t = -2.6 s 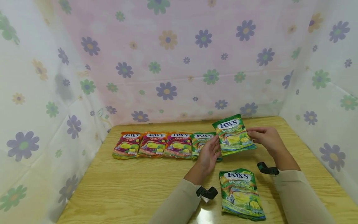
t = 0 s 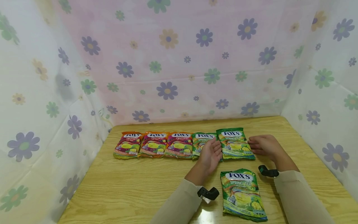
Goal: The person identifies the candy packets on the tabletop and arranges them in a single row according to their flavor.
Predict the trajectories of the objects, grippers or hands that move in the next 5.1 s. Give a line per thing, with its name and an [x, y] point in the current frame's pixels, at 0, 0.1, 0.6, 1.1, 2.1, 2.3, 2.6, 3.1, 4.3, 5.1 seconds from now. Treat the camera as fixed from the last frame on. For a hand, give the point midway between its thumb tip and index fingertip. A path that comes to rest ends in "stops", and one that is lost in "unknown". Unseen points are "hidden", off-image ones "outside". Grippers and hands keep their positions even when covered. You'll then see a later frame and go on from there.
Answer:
left hand: [213, 139] [213, 139] [213, 139] [214, 140] [215, 140] [215, 141] [214, 143] [216, 156] [217, 171] [218, 176]
right hand: [246, 137] [246, 137] [245, 137] [246, 137] [249, 136] [251, 137] [251, 142] [252, 152] [247, 174] [250, 177]

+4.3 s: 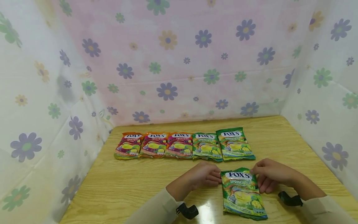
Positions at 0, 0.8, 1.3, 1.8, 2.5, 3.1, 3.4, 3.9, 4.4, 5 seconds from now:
green Fox's Spring Tea candy packet: [242, 193] [242, 190] [244, 189] [245, 187] [250, 179] [254, 166] [255, 159] [254, 149] [256, 142] [261, 138]
left hand: [217, 170] [218, 176] [221, 176] [222, 173] [225, 165] [228, 154] [229, 148] [231, 143] [234, 138] [238, 133]
right hand: [247, 173] [250, 177] [250, 176] [251, 174] [253, 163] [258, 150] [259, 145] [261, 137] [262, 132] [268, 129]

